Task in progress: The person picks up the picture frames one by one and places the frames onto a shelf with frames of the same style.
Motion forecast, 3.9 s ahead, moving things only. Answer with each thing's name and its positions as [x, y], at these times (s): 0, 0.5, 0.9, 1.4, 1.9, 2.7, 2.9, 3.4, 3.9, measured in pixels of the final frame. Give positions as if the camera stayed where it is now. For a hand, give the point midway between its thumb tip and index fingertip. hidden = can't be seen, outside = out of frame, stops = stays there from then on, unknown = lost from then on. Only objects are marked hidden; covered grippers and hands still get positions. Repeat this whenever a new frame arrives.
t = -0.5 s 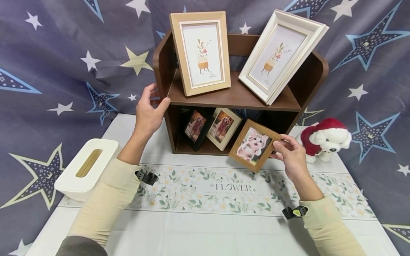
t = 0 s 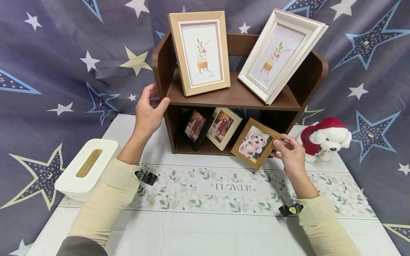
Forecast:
brown wooden picture frame with cat picture: [256, 144] [254, 141] [254, 140] [252, 137] [251, 133] [249, 132] [248, 131] [247, 130] hidden
right hand: [271, 138] [269, 135] [268, 135] [267, 132] [266, 129] [263, 127] [263, 125] [262, 123] unknown

